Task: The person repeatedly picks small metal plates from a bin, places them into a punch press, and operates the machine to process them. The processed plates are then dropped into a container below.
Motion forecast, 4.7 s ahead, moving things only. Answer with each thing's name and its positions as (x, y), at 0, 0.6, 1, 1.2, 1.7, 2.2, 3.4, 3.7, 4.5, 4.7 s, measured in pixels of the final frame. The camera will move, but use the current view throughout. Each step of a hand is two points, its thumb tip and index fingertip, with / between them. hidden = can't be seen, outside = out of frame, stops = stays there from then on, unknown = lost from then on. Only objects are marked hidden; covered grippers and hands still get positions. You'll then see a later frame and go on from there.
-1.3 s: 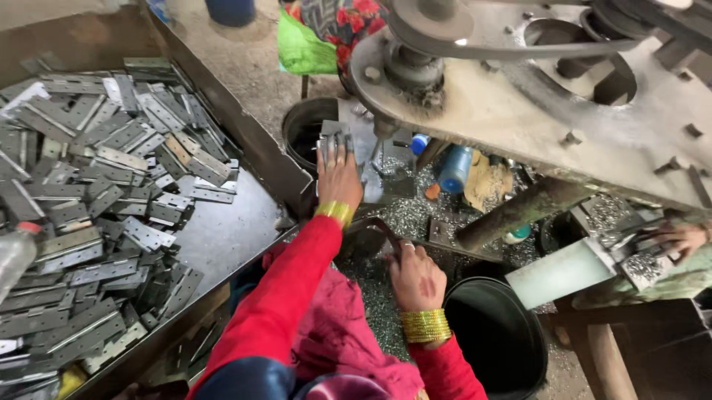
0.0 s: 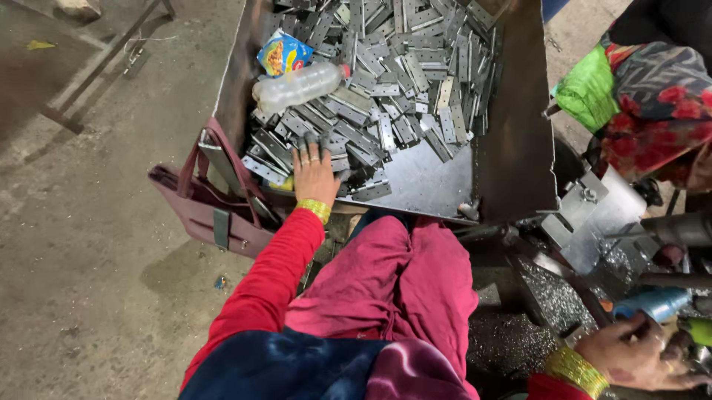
curved metal press lever: (585, 293) (587, 293) (588, 293) (586, 296) (572, 300) (583, 298) stops
left hand: (347, 171)/(323, 142) (339, 157)/(335, 150) (336, 155)/(338, 140) (333, 159)/(336, 141) (320, 167)/(314, 154) (342, 171)/(344, 157) (424, 174)/(428, 165) (405, 147)/(404, 139) (470, 144)/(470, 114) (459, 176)/(455, 153)
right hand: (649, 317)/(662, 328) (617, 332)/(625, 329) (613, 321)/(616, 322) (603, 328)/(609, 326) (596, 342)/(602, 341) (628, 335)/(627, 334) (628, 336)/(632, 332) (631, 338)/(630, 332) (631, 352)/(629, 350) (629, 345)/(627, 343)

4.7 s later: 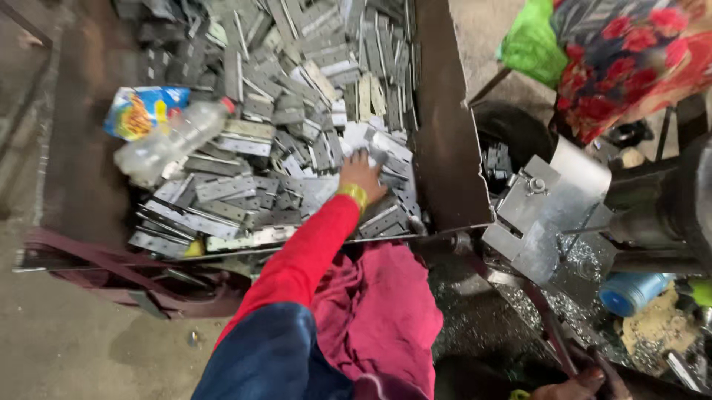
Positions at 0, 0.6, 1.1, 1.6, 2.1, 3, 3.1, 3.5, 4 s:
curved metal press lever: (543, 311) (545, 312) (544, 309) (534, 323) (520, 348) (478, 331) stops
steel hinge plate: hidden hidden hidden hidden (423, 249) (525, 239) (526, 240) (531, 229) (533, 215)
left hand: (389, 184)/(381, 158) (370, 180)/(357, 152) (290, 222)/(280, 198) (298, 221)/(295, 202) (411, 246)/(411, 224) (516, 275)/(507, 268) (512, 274)/(506, 263) (523, 262)/(518, 246) (526, 249)/(527, 231)
right hand: (594, 361)/(593, 356) (605, 363)/(602, 360) (608, 358)/(606, 353) (581, 373)/(581, 366) (530, 389)/(538, 384) (470, 355)/(489, 353) (464, 355)/(484, 354) (464, 354)/(484, 354) (471, 357)/(484, 361)

